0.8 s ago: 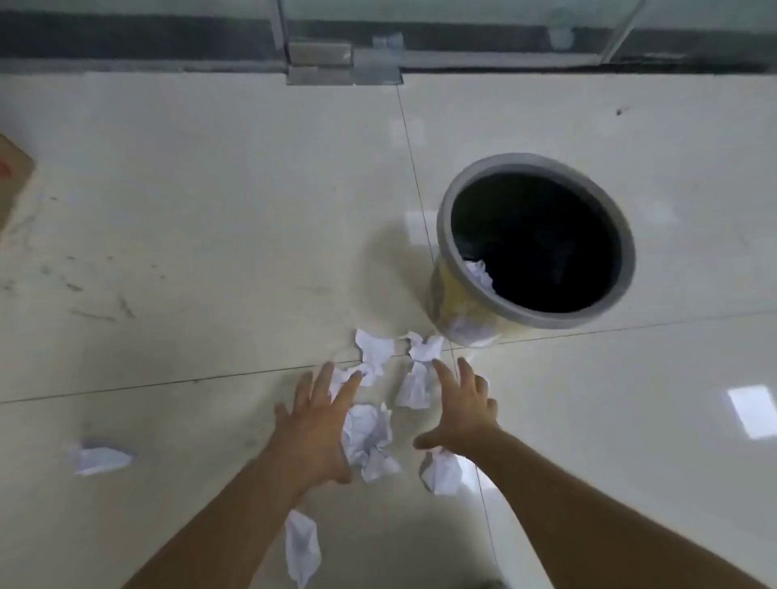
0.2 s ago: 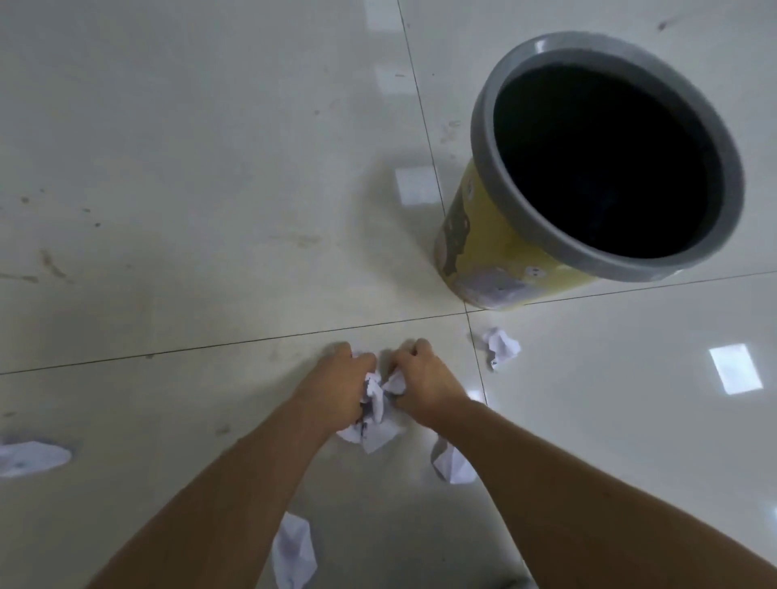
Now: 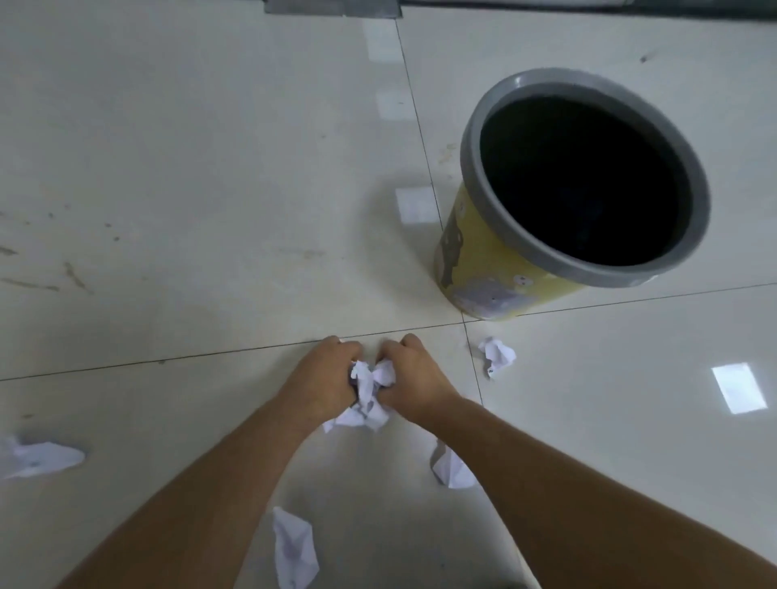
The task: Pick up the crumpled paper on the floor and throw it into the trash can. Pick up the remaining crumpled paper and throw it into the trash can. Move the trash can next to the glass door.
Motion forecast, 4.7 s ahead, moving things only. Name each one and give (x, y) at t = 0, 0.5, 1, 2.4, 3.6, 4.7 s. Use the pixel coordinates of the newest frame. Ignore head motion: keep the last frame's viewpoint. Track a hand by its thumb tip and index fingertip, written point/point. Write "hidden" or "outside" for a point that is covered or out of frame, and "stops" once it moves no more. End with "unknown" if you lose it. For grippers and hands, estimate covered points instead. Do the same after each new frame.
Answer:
bunch of crumpled white paper: (368, 395) (565, 67) (662, 164) hidden hidden hidden
crumpled white paper: (294, 549) (294, 549) (294, 549) (294, 549) (315, 385) hidden
crumpled white paper: (454, 468) (454, 468) (454, 468) (454, 468) (401, 359) hidden
left hand: (361, 380)/(351, 378) (531, 64)/(538, 38) (618, 184)/(622, 115) outside/(279, 495) (329, 391)/(332, 375) (540, 97)/(489, 43)
right hand: (381, 389)/(382, 368) (589, 79)/(580, 12) (682, 162)/(701, 109) (423, 518)/(442, 399) (404, 376)/(395, 349) (755, 91)/outside

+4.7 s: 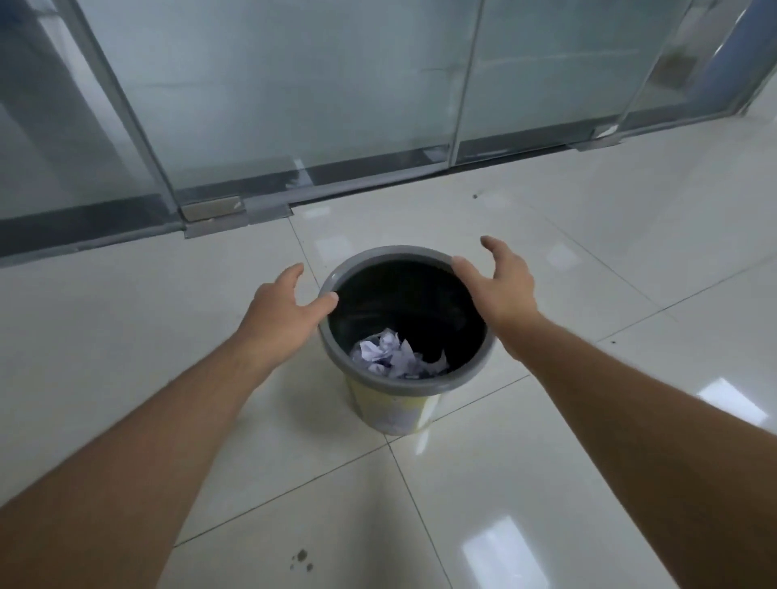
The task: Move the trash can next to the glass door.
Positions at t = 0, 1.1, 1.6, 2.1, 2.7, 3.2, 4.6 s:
yellow trash can with gray rim: (404, 336) hidden hidden hidden hidden hidden outside

